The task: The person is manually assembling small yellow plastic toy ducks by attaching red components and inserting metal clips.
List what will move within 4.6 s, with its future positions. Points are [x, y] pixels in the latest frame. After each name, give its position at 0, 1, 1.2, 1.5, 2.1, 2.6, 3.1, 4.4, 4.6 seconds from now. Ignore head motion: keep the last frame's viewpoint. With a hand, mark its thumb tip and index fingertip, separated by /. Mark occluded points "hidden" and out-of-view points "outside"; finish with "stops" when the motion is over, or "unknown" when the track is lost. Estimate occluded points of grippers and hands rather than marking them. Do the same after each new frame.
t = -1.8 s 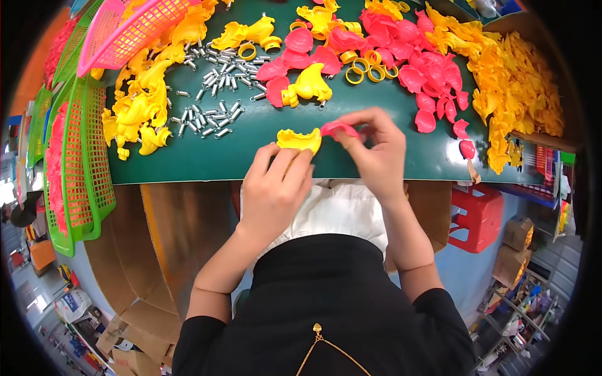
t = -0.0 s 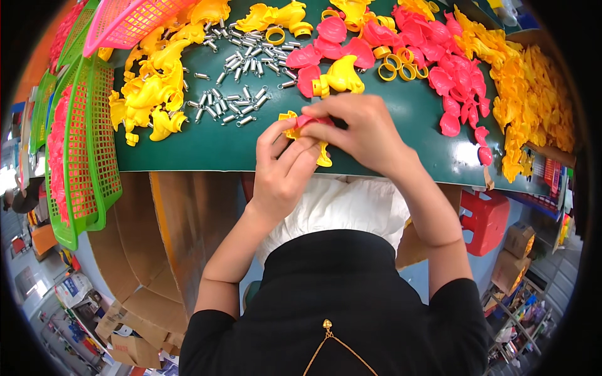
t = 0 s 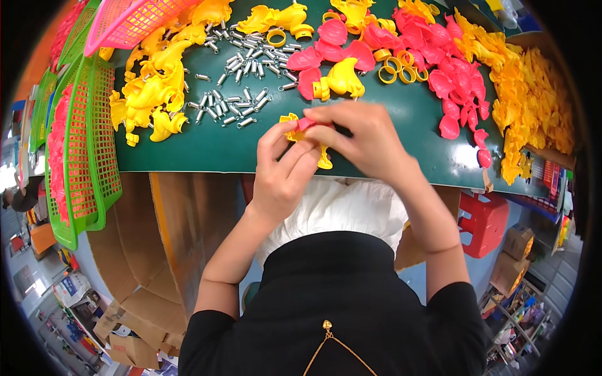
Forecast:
yellow toy body half: [309, 141] [347, 145] [344, 140] [345, 142] [338, 145] [340, 148] [345, 149] [359, 167] [355, 160]
red belly shell: [307, 124] [325, 136] [320, 148] [326, 144] [335, 137] [334, 126] [328, 147] [352, 150] [356, 141]
small red crest strip: hidden [362, 50] [380, 101] [356, 126] [351, 129] [347, 128] [347, 124] [375, 160] [376, 159]
metal spring clip: [371, 81] [371, 81] [371, 81] [371, 81] [371, 81] [371, 81] hidden [377, 141] [376, 139]
left hand: [313, 157]/[316, 148] [336, 163]/[342, 155] [334, 158]/[337, 153] [335, 159]/[341, 150] [338, 158]/[347, 149] [354, 173]/[332, 134] [317, 132]/[342, 114] [365, 171]/[361, 123] [364, 171]/[358, 126]
right hand: [317, 130]/[312, 114] [382, 67]/[384, 58] [384, 111]/[383, 105] [366, 133]/[366, 125] [357, 145]/[358, 132] [357, 140]/[356, 129] [366, 80]/[371, 73] [383, 140]/[377, 133] [378, 147]/[376, 137]

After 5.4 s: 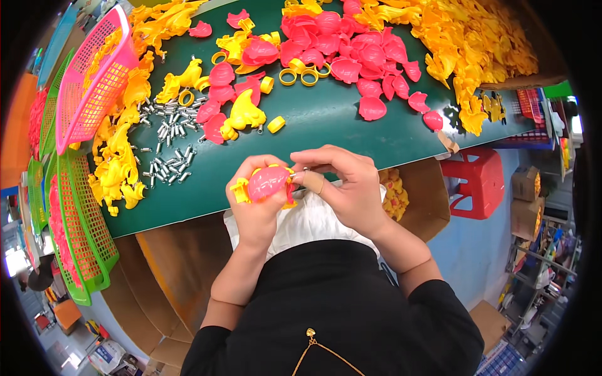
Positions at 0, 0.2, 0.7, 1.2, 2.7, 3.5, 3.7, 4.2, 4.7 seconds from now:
yellow toy body half: [254, 188] [289, 187] [244, 188] [234, 140] [287, 164] [283, 148] [276, 156] [205, 147] [223, 151]
red belly shell: [268, 182] [298, 171] [227, 191] [215, 143] hidden [287, 160] [282, 170] [198, 159] [223, 160]
small red crest strip: [260, 170] [254, 170] [237, 169] hidden [292, 163] hidden hidden hidden hidden
metal spring clip: [295, 174] [317, 157] [217, 167] [204, 126] [281, 176] [251, 161] [245, 175] [174, 178] [195, 176]
yellow toy body half: hidden hidden hidden hidden [310, 162] [288, 177] [283, 187] [207, 172] [231, 174]
yellow plastic ring: [276, 124] [276, 124] [276, 124] [276, 124] [276, 124] [276, 124] [276, 124] [234, 116] [265, 148]
yellow toy duck body: [245, 114] [245, 114] [234, 115] [269, 98] stops
left hand: [286, 184]/[273, 161] [280, 191]/[298, 155] [206, 187]/[237, 157] [200, 143]/[222, 115] [305, 190]/[282, 128] [276, 182]/[270, 135] [285, 200]/[268, 143] [199, 182]/[190, 154] [235, 183]/[212, 149]
right hand: [297, 177]/[292, 158] [318, 162]/[308, 151] [231, 133]/[254, 109] [322, 97]/[325, 72] [303, 185]/[305, 143] [298, 186]/[303, 140] [295, 195]/[296, 151] [247, 123]/[233, 103] [262, 167]/[250, 140]

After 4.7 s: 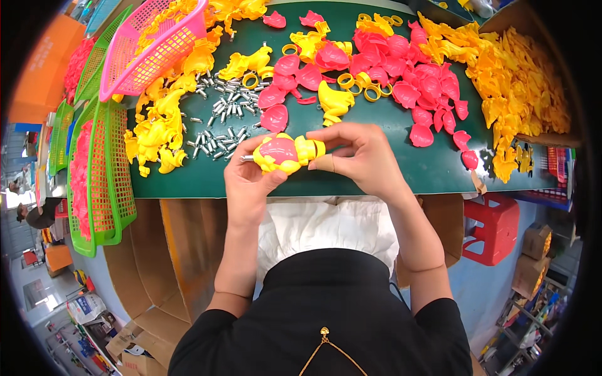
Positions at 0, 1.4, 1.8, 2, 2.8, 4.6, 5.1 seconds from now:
yellow toy body half: [280, 141] [388, 194] hidden hidden hidden hidden hidden
metal spring clip: [247, 158] [408, 180] hidden hidden hidden hidden hidden
yellow toy body half: [283, 165] [387, 182] hidden hidden hidden hidden hidden
yellow toy body half: hidden hidden [178, 121] [208, 113] [277, 166] [277, 177] [276, 177]
metal spring clip: hidden hidden hidden hidden [304, 152] [305, 105] [305, 105]
red belly shell: hidden hidden hidden hidden [294, 106] [286, 170] [281, 167]
left hand: [287, 174]/[268, 137] [200, 132]/[182, 126] [180, 126]/[175, 127] [205, 122]/[200, 122] [289, 188]/[277, 176] [294, 199]/[289, 190] [295, 198]/[291, 190]
right hand: [314, 166]/[308, 138] [402, 188]/[395, 174] [354, 174]/[350, 159] [277, 120]/[272, 114] [307, 155]/[304, 148] [290, 167]/[297, 163] [289, 166]/[293, 163]

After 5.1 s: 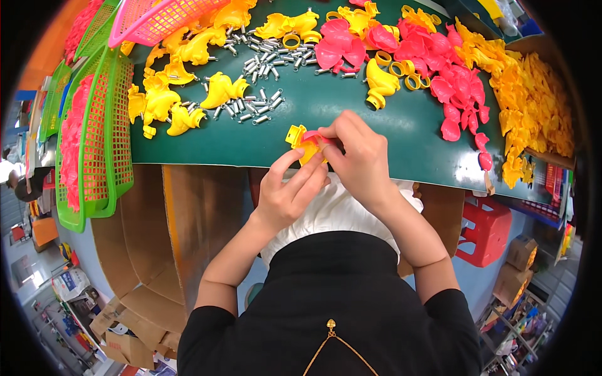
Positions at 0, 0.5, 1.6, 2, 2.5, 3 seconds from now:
yellow toy body half: [306, 149] [301, 152] [332, 150] [334, 146] [324, 146] [329, 146]
small red crest strip: hidden hidden [375, 143] [382, 130] [333, 142] [340, 137]
left hand: [323, 174]/[322, 165] [324, 178]/[326, 161] [337, 168]/[340, 155] [333, 161]/[334, 153] stops
right hand: [323, 138]/[330, 136] [356, 101]/[352, 89] [381, 148]/[371, 129] [389, 143]/[387, 137] [347, 146]/[347, 140] [349, 146]/[352, 143]

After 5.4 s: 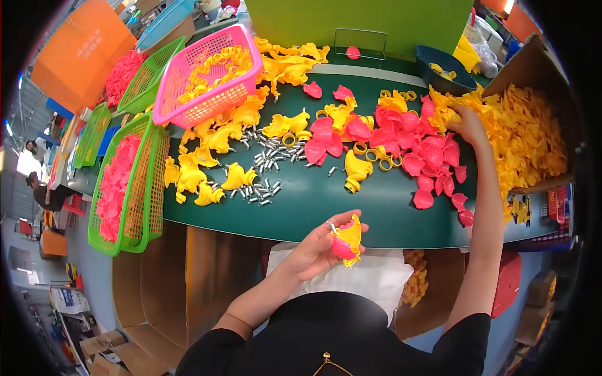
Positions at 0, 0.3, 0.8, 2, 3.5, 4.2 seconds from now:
yellow toy body half: [351, 237] [324, 225] [325, 220] [325, 225] [418, 194] [373, 210]
red belly shell: [341, 248] [310, 229] [326, 235] [334, 247] hidden hidden
small red crest strip: hidden [324, 209] [317, 212] [329, 221] hidden [375, 216]
yellow toy body half: [451, 115] [448, 137] [366, 217] [340, 229] [417, 205] [372, 224]
left hand: [328, 235]/[355, 212] [290, 206]/[337, 202] [306, 225]/[319, 197] [328, 241]/[329, 198] [370, 170]/[369, 154] [353, 227]/[357, 211]
right hand: [449, 123]/[452, 106] [448, 155]/[452, 132] [365, 226]/[377, 201] [333, 252]/[342, 214] [404, 213]/[425, 183] [362, 237]/[377, 205]

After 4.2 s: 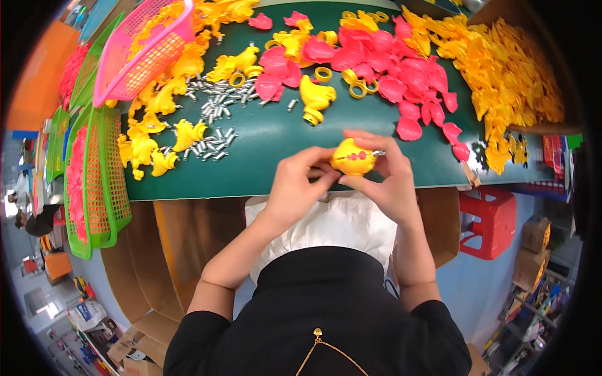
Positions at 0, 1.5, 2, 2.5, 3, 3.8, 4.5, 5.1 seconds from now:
yellow toy body half: [188, 134] [195, 127] [178, 127] [277, 162] [296, 159] [315, 159] stops
metal spring clip: hidden hidden [249, 117] [324, 148] [300, 126] stops
small red crest strip: hidden hidden hidden hidden hidden [350, 63] [329, 156] [332, 159]
left hand: [332, 172]/[334, 151] [204, 136]/[181, 118] [184, 141]/[174, 115] [279, 161]/[281, 136] [273, 169]/[274, 147] [307, 181]/[314, 170] [315, 183]/[322, 172] [306, 183]/[317, 172]
right hand: [344, 183]/[357, 142] [284, 151]/[277, 143] [251, 126]/[256, 121] [321, 157]/[322, 145] [363, 80]/[364, 72] [347, 74]/[348, 64] [336, 161]/[340, 158] [346, 135]/[346, 130]

